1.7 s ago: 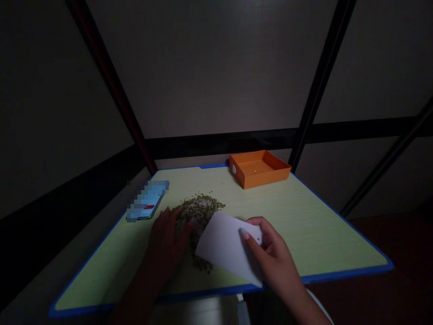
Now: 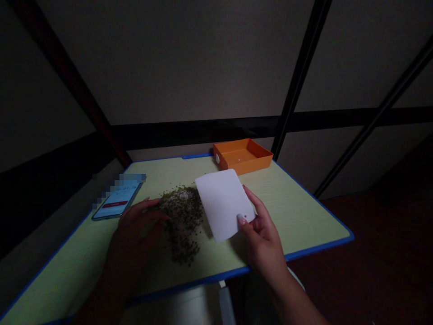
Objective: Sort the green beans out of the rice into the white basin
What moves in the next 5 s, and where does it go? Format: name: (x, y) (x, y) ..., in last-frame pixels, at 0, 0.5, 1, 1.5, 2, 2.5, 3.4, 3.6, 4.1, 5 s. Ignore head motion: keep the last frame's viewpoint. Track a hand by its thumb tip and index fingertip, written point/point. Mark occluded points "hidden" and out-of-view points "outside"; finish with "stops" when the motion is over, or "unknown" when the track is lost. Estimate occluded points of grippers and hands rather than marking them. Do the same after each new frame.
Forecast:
white paper card: (225, 203) (223, 207) (223, 208) (226, 207) (232, 220) (234, 268) (241, 252) (242, 247) (244, 250) (238, 246)
left hand: (161, 218)/(165, 221) (155, 219)/(159, 222) (151, 219)/(155, 222) (148, 221)/(152, 224) (150, 220)/(153, 223) (151, 219)/(154, 221) (156, 216)/(158, 214) (156, 215)/(154, 204) (155, 215)/(151, 201) (156, 216)/(150, 205)
right hand: (236, 215)/(242, 190) (238, 214)/(241, 193) (239, 214)/(240, 194) (240, 212)/(245, 194) (254, 206)/(255, 197) (237, 238)/(236, 241) (247, 228)/(245, 229) (248, 224)/(247, 224) (252, 220)/(254, 222) (245, 221)/(245, 224)

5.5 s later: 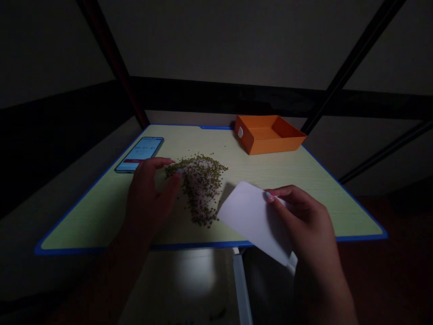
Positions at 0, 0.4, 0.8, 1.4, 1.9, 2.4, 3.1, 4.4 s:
white paper card: (258, 220) (255, 218) (255, 221) (257, 228) (252, 229) (256, 230) (260, 228) (261, 226)
left hand: (177, 174)/(171, 164) (178, 174)/(172, 164) (178, 174)/(171, 164) (178, 175)/(172, 165) (178, 175)/(176, 168) (179, 178)/(176, 171) (176, 176)/(179, 171) (174, 178)/(180, 180)
right hand: (267, 197)/(267, 199) (264, 195)/(264, 198) (264, 197)/(264, 200) (263, 201)/(263, 204) (257, 201)/(257, 206) (261, 201)/(260, 208) (267, 198)/(265, 204) (270, 195)/(269, 202)

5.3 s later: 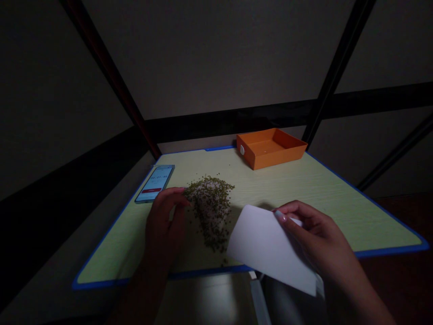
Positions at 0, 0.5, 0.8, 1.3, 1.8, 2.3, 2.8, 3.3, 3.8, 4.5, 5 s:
white paper card: (272, 245) (272, 245) (273, 243) (275, 242) (267, 244) (264, 248) (262, 249) (270, 243) (269, 241) (267, 235) (266, 242)

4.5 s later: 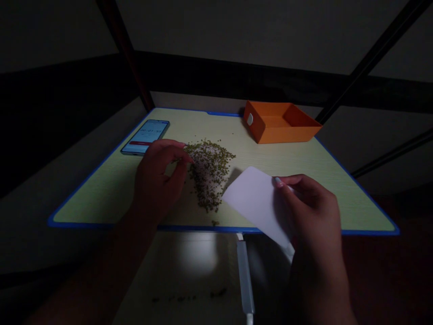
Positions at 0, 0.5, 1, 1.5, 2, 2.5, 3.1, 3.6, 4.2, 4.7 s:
white paper card: (262, 204) (260, 210) (268, 213) (255, 218) (249, 222) (265, 212) (262, 214) (263, 215) (256, 217) (261, 218)
right hand: (276, 183)/(276, 187) (274, 186)/(274, 188) (280, 189)/(281, 192) (269, 193)/(269, 196) (261, 195)/(262, 201) (280, 190)/(281, 192) (279, 191)/(279, 194) (278, 191)/(279, 196) (271, 193)/(270, 198) (276, 195)/(276, 198)

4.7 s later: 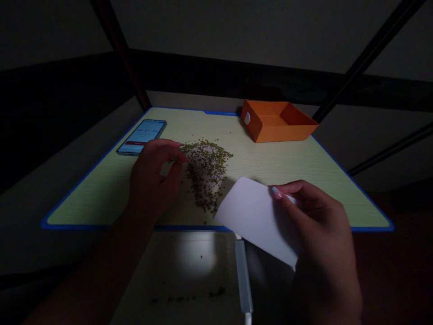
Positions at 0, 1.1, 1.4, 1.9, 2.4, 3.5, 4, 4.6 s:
white paper card: (258, 218) (258, 215) (257, 214) (271, 210) (263, 211) (259, 207) (259, 210) (258, 211)
right hand: (274, 194)/(274, 197) (273, 191)/(272, 196) (273, 192)/(273, 196) (288, 189)/(288, 190) (279, 191)/(279, 194) (275, 187)/(275, 191) stops

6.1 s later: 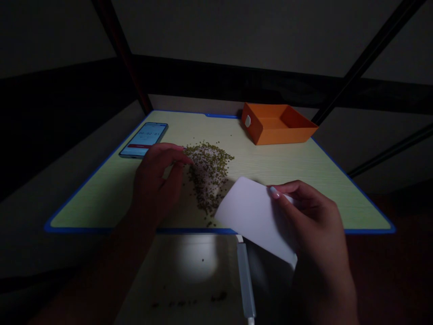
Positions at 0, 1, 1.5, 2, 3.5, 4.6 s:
white paper card: (257, 218) (251, 215) (248, 211) (245, 214) (222, 211) (298, 193)
right hand: (272, 192)/(272, 195) (264, 193)/(264, 196) (261, 189)/(261, 193) (258, 189)/(258, 193) (230, 185)/(229, 189) (318, 195)/(323, 185)

